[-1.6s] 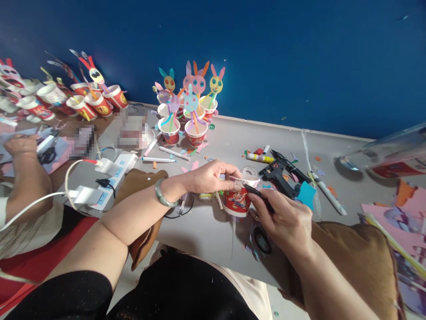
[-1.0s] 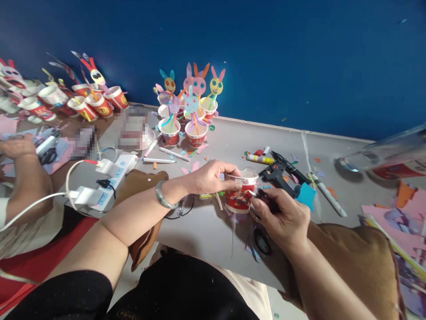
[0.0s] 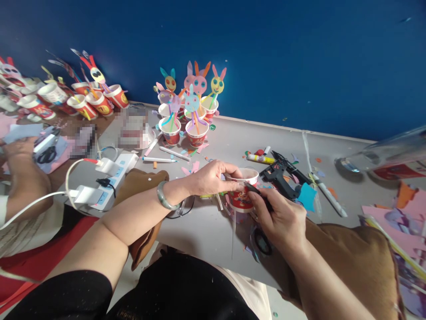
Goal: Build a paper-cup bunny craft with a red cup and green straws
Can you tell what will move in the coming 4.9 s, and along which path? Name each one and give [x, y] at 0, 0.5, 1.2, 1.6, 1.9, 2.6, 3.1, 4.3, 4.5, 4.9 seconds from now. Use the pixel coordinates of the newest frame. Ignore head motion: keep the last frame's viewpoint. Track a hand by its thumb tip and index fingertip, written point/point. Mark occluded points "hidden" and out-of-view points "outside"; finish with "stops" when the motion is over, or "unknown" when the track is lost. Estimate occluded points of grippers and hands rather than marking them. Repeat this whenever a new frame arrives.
red paper cup: [242, 191] [245, 192] [223, 164] [225, 151] [227, 147] [229, 151] [221, 149] [217, 159] stops
small black snips: [257, 193] [279, 206] [263, 180] [258, 183] [259, 184] [268, 201] hidden hidden hidden hidden
bundle of green and white straws: [217, 197] [217, 197] [217, 197] [217, 197] [217, 197] [217, 193] [259, 165] [253, 192] [254, 191] [257, 193]
left hand: [250, 188]/[241, 189] [252, 189]/[245, 185] [230, 154]/[224, 158] [231, 153]/[226, 157] [230, 154]/[228, 155] [234, 158]/[229, 160] [225, 154]/[226, 158] [259, 199]/[239, 202] [244, 195]/[245, 195] [240, 188]/[248, 193]
right hand: [251, 192]/[253, 196] [272, 206]/[267, 201] [257, 180]/[261, 172] [256, 186]/[260, 181] [259, 186]/[264, 185] [224, 196]/[230, 205] [254, 177]/[258, 186] [259, 184]/[254, 190] [262, 180]/[259, 188] [263, 180]/[258, 186]

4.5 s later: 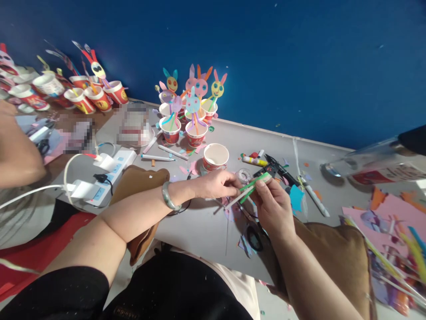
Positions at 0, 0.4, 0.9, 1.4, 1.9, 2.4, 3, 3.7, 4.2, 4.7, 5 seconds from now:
bundle of green and white straws: [250, 188] [253, 190] [247, 191] [248, 191] [247, 194] [249, 197] [255, 207] [251, 196] [237, 181] [237, 185] [242, 184]
left hand: [239, 193]/[240, 194] [236, 187]/[243, 192] [249, 187]/[249, 183] [250, 185]/[250, 186] [236, 181]/[235, 181] [239, 179]/[237, 183] [237, 166]/[226, 175] [254, 186]/[261, 195] [250, 167]/[248, 179] [249, 176]/[235, 185] [247, 180]/[243, 186]
right hand: [257, 180]/[253, 187] [258, 180]/[253, 185] [246, 186]/[245, 193] [244, 187]/[243, 193] [242, 187]/[243, 194] [245, 188]/[245, 196] [250, 196]/[245, 202] [248, 186]/[243, 195] [234, 192]/[233, 191] [242, 188]/[244, 184] [242, 187]/[250, 179]

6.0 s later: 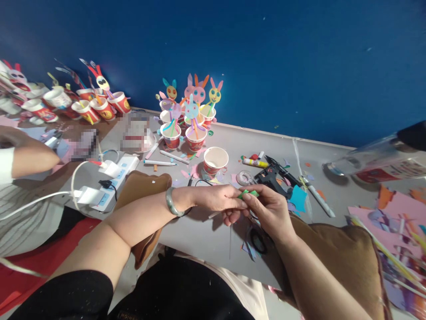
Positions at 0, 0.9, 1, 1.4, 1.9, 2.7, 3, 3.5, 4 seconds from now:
bundle of green and white straws: [245, 196] [245, 196] [246, 195] [245, 194] [245, 194] [245, 194] [244, 193] [239, 179] [244, 188]
left hand: [259, 207]/[242, 217] [252, 206]/[236, 208] [253, 205]/[240, 209] [251, 207]/[236, 198] [245, 206]/[235, 204] [254, 205]/[232, 202] [253, 203]/[234, 201] [251, 179]/[240, 183] [256, 198]/[248, 198]
right hand: [243, 194]/[240, 191] [243, 190]/[244, 191] [243, 191]/[244, 191] [243, 189]/[243, 190] [239, 193]/[240, 192] [248, 188]/[253, 196] [248, 189]/[249, 194] [248, 194]/[250, 177] [255, 188]/[258, 187]

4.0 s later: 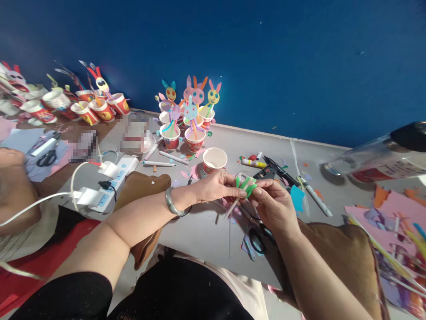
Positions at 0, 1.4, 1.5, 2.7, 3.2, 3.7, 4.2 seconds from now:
red paper cup: [214, 162] [214, 162] [214, 162] [238, 178] [243, 183] stops
bundle of green and white straws: [243, 188] [248, 196] [248, 199] [272, 191] [261, 195] [259, 196] [254, 198]
left hand: [254, 198]/[246, 197] [255, 208]/[240, 216] [253, 211]/[237, 217] [240, 194]/[244, 166] [247, 203]/[249, 175] [244, 204]/[247, 174] [247, 207]/[248, 176]
right hand: [254, 187]/[256, 187] [245, 199]/[244, 196] [243, 201]/[243, 199] [268, 192]/[273, 189] [256, 196]/[257, 193] [255, 197]/[255, 195] [250, 196]/[249, 195]

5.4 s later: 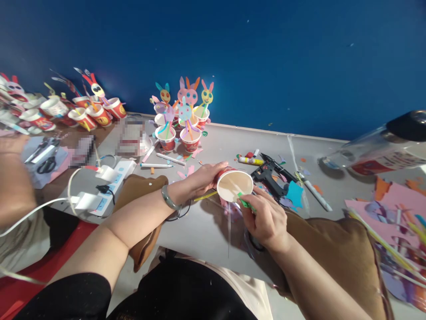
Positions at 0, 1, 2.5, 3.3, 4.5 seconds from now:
red paper cup: [234, 184] [237, 185] [249, 180] [251, 181] [238, 177]
bundle of green and white straws: [241, 198] [239, 200] hidden [286, 178] [266, 182]
left hand: [231, 161]/[234, 172] [232, 161]/[217, 177] [235, 167]/[231, 170] [232, 169]/[230, 174] [237, 172]/[232, 166]

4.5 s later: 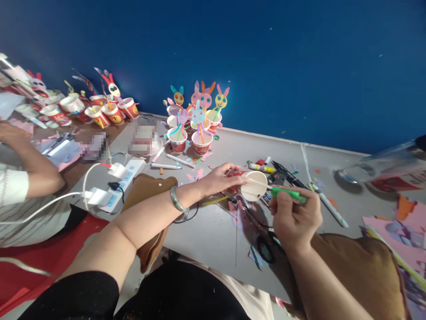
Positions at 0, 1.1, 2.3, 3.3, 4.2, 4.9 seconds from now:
red paper cup: [250, 184] [234, 170] [234, 176] [254, 188] [257, 187] [262, 185]
bundle of green and white straws: [281, 192] [280, 188] [290, 191] [271, 211] [269, 210] [268, 208]
left hand: [250, 180]/[244, 172] [246, 180]/[243, 178] [235, 190]/[236, 169] [255, 205]/[258, 173] [256, 204]/[259, 173] [251, 175]/[255, 166]
right hand: [280, 190]/[283, 190] [291, 186]/[289, 190] [298, 191]/[297, 194] [265, 213]/[268, 214] [262, 209]/[265, 211] [263, 209]/[263, 208]

